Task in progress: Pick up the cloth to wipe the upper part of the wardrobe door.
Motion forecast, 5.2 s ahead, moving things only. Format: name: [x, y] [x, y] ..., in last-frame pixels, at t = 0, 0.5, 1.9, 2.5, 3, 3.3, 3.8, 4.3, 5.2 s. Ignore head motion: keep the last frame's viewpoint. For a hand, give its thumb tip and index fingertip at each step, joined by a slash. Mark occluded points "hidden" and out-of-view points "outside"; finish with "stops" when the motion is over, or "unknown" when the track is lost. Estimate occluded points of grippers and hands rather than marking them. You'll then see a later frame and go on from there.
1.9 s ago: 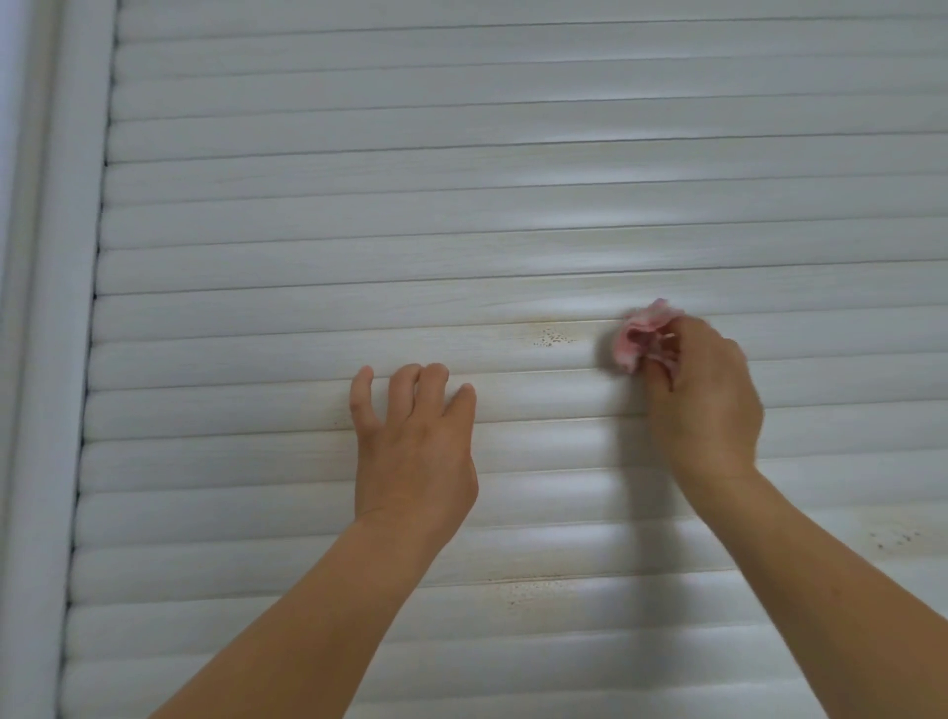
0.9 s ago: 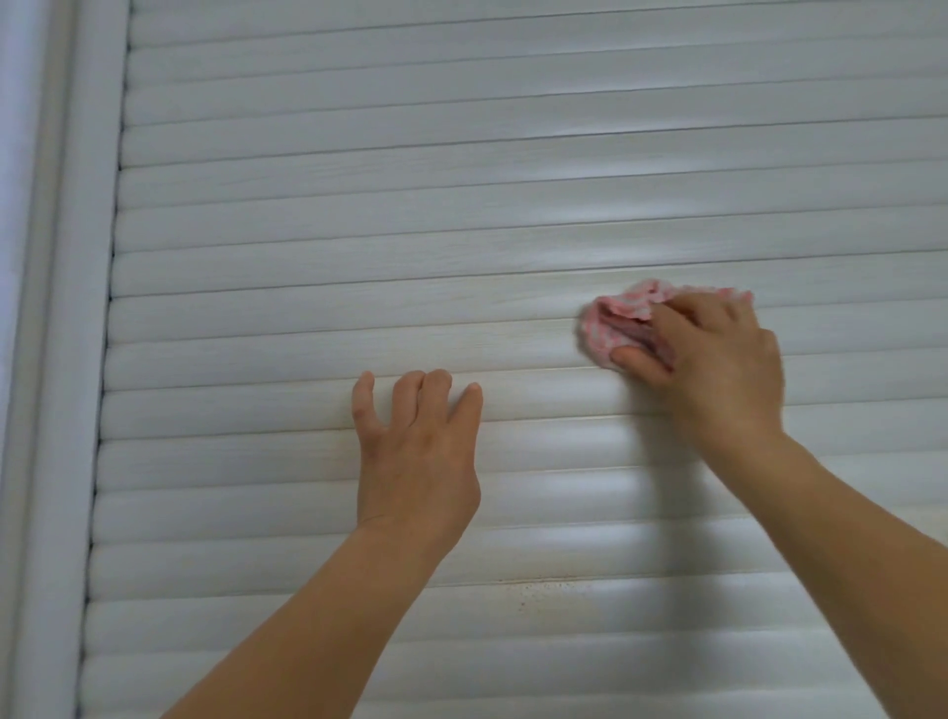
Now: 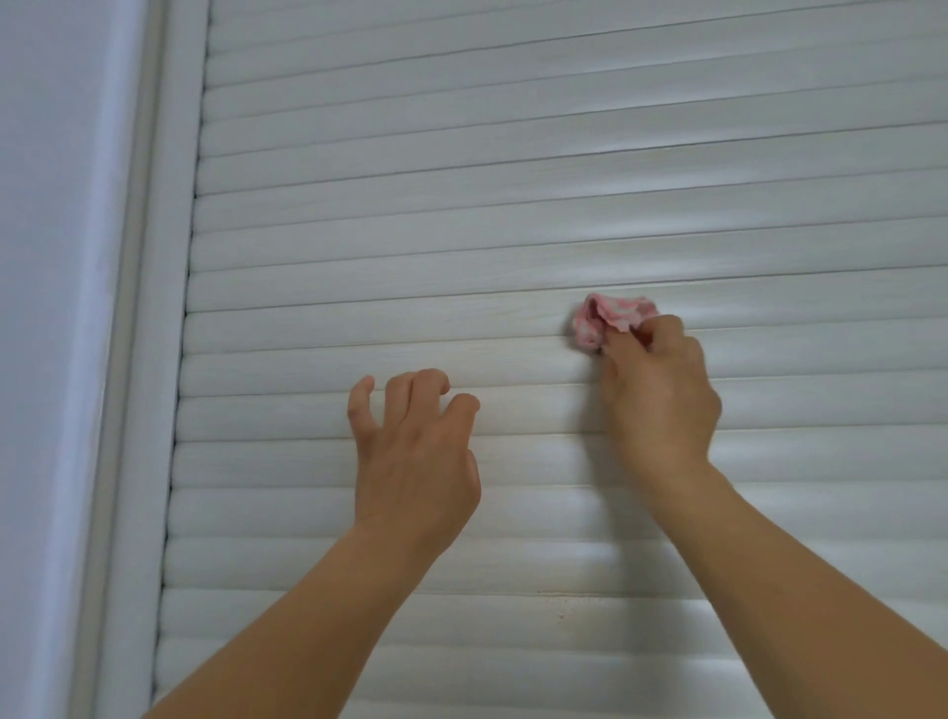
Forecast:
pink and white patterned cloth: [609, 319] [570, 311] [197, 399] [395, 389] [581, 377] [388, 385] [420, 393] [597, 424] [478, 428]
left hand: [443, 453]/[465, 417] [382, 455]/[402, 410] [181, 539]/[214, 507] [274, 537]/[292, 454] [283, 522]/[307, 451] [281, 529]/[303, 454] [298, 529]/[307, 452] [293, 524]/[308, 450] [257, 520]/[283, 452]
right hand: [615, 344]/[612, 312] [595, 354]/[598, 327] [212, 450]/[212, 434] [411, 424]/[416, 417] [590, 413]/[587, 379] [388, 427]/[399, 420] [425, 441]/[432, 434] [593, 460]/[596, 435] [468, 461]/[479, 446]

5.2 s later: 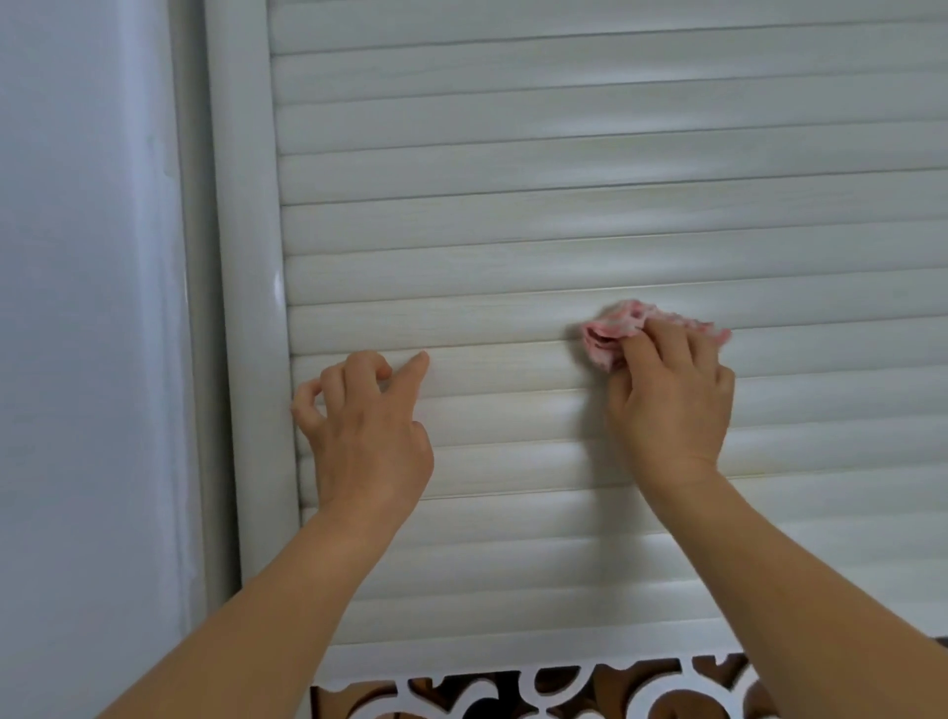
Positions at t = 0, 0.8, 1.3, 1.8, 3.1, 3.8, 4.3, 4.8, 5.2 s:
pink and white patterned cloth: [627, 329] [446, 384] [306, 307] [377, 300] [525, 389] [845, 363] [646, 382] [767, 375] [542, 406]
left hand: [391, 434]/[411, 363] [355, 449]/[366, 381] [323, 466]/[341, 401] [288, 485]/[307, 425] [424, 498]/[450, 422] [486, 461]/[501, 415] [523, 464]/[546, 399] [489, 449]/[531, 385] [391, 476]/[448, 395]
right hand: [623, 361]/[621, 349] [491, 405]/[474, 392] [366, 333]/[351, 325] [395, 324]/[409, 314] [549, 415]/[541, 396] [878, 406]/[862, 369] [677, 413]/[656, 398] [776, 412]/[756, 389] [555, 448]/[534, 429]

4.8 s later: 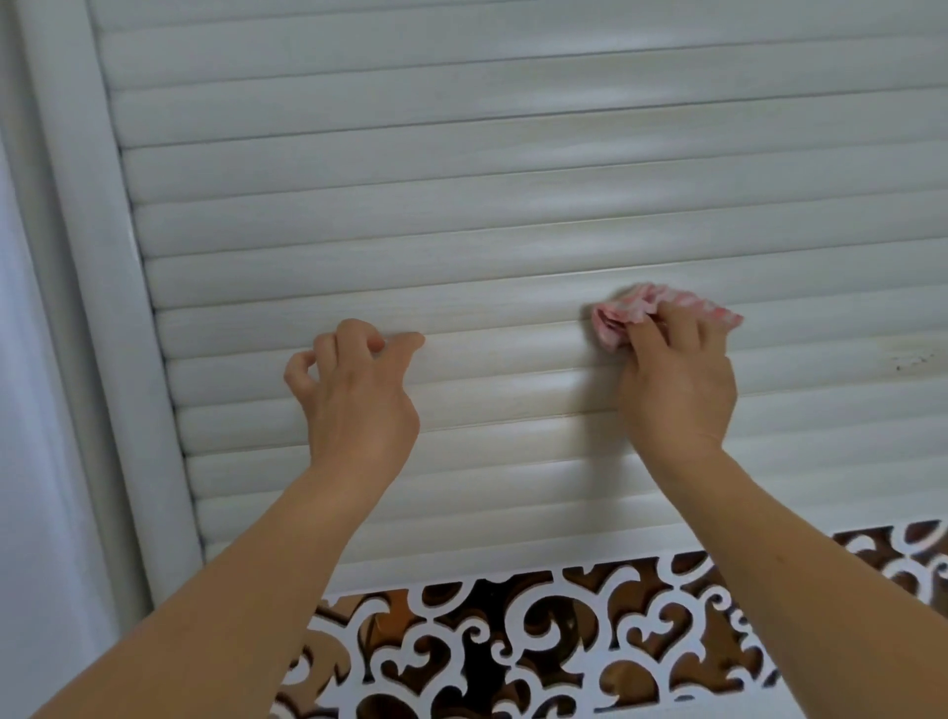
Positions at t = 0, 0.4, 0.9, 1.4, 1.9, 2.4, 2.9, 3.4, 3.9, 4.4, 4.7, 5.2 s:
pink and white patterned cloth: [640, 311] [420, 350] [475, 380] [770, 352] [538, 374] [607, 413] [593, 409] [688, 401] [479, 422] [305, 437] [321, 482] [578, 459]
left hand: [366, 393]/[410, 330] [266, 422]/[326, 342] [343, 436]/[377, 365] [444, 425]/[436, 351] [443, 423]/[436, 349] [438, 419]/[438, 346] [439, 415]/[439, 341] [439, 413]/[438, 341] [366, 395]/[402, 335] [258, 404]/[312, 342] [247, 417]/[312, 340] [284, 460]/[303, 348]
right hand: [644, 347]/[633, 325] [429, 389]/[417, 372] [505, 419]/[482, 397] [783, 400]/[774, 349] [536, 417]/[527, 383] [620, 470]/[598, 422] [584, 450]/[588, 422] [701, 462]/[688, 417] [494, 451]/[487, 429] [304, 475]/[291, 451] [338, 520]/[320, 493] [591, 499]/[577, 464]

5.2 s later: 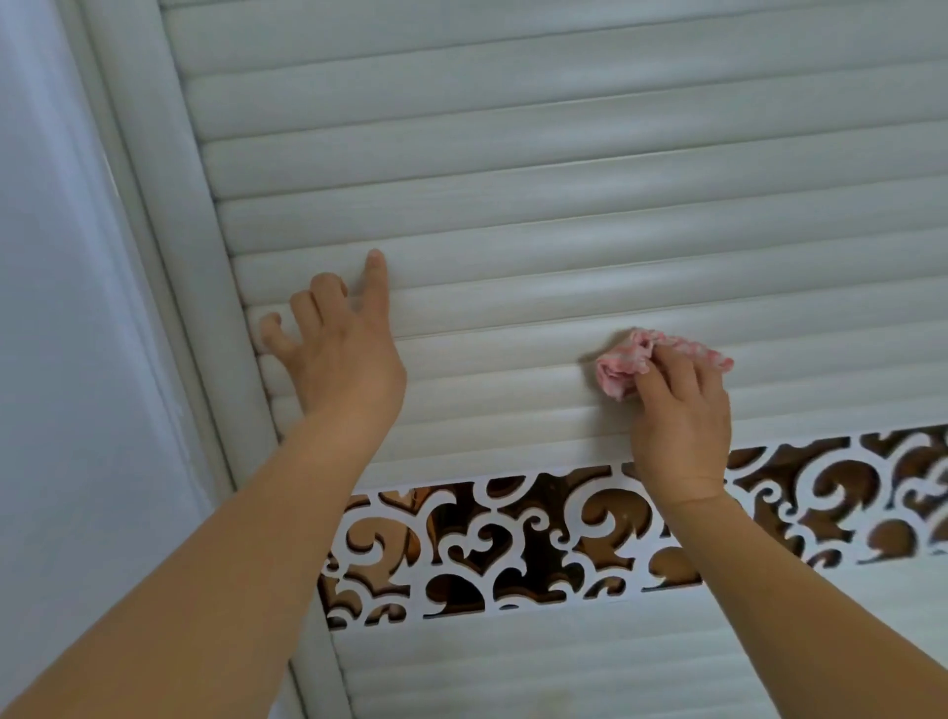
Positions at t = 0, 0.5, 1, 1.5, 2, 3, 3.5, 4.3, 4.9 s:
pink and white patterned cloth: [640, 359] [622, 364] [679, 356] [835, 342] [808, 342] outside [930, 274] [927, 241] [899, 243]
left hand: [352, 358]/[363, 243] [545, 357]/[562, 274] [544, 385]/[544, 298] [532, 371]/[542, 294] [657, 346]/[697, 269] [809, 323]/[840, 248] stops
right hand: [654, 396]/[636, 366] [648, 418]/[626, 379] [684, 388]/[671, 359] [832, 346]/[807, 336] [817, 364]/[806, 340] outside [947, 262]/[941, 239] [918, 290]/[925, 238] [899, 305]/[902, 260]

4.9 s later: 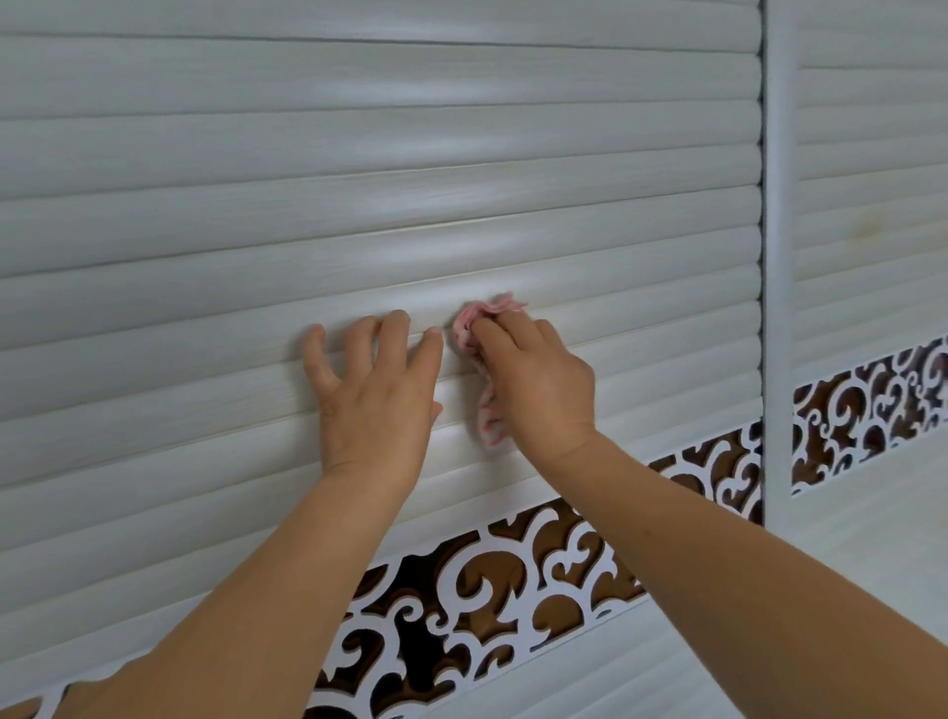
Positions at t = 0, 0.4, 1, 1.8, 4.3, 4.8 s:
pink and white patterned cloth: [477, 329] [639, 290] [512, 356] [663, 331] [600, 252] [715, 205]
left hand: [418, 422]/[416, 347] [420, 420]/[416, 344] [426, 404]/[425, 330] [485, 395]/[502, 337] [568, 382]/[567, 315] [599, 350]/[597, 270]
right hand: [492, 389]/[480, 346] [651, 306]/[632, 283] [514, 390]/[499, 373] [679, 331]/[657, 323] [630, 287]/[599, 282] [720, 198]/[698, 206]

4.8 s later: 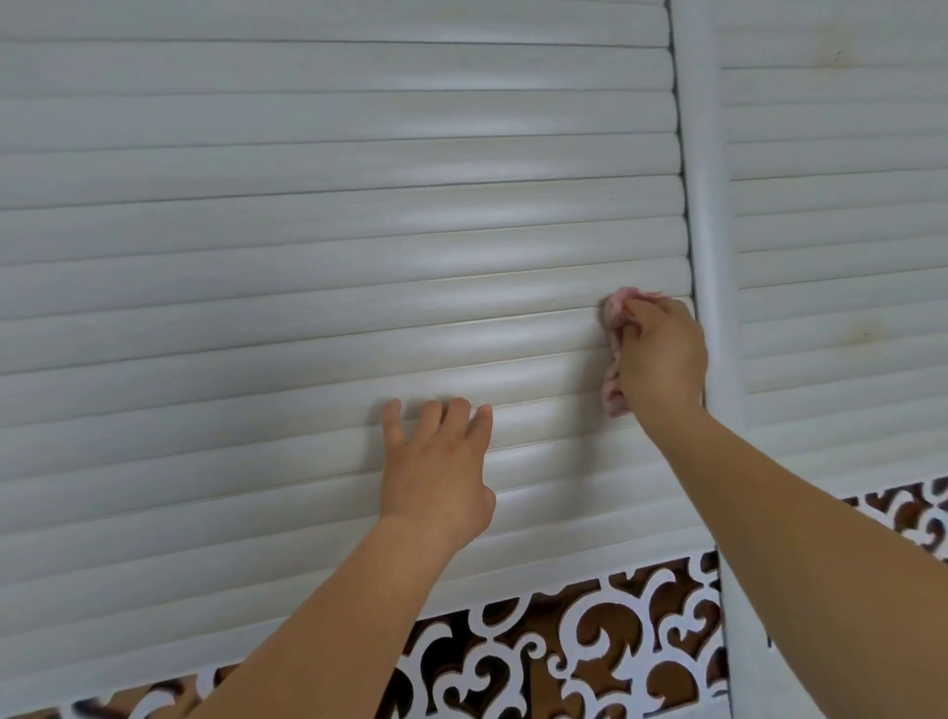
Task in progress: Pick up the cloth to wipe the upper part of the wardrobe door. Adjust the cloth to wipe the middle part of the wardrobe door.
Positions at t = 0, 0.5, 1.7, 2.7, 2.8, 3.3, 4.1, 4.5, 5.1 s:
pink and white patterned cloth: [619, 323] [429, 348] [383, 477] [194, 493] [194, 572] outside outside outside outside
left hand: [487, 463]/[491, 382] [398, 500]/[423, 459] [235, 589]/[264, 537] [125, 663]/[159, 611] [113, 678]/[149, 625] outside outside outside outside
right hand: [621, 318]/[604, 322] [435, 371]/[415, 355] [376, 452]/[372, 470] [244, 514]/[200, 487] [243, 626]/[196, 601] [229, 699]/[191, 697] outside outside outside

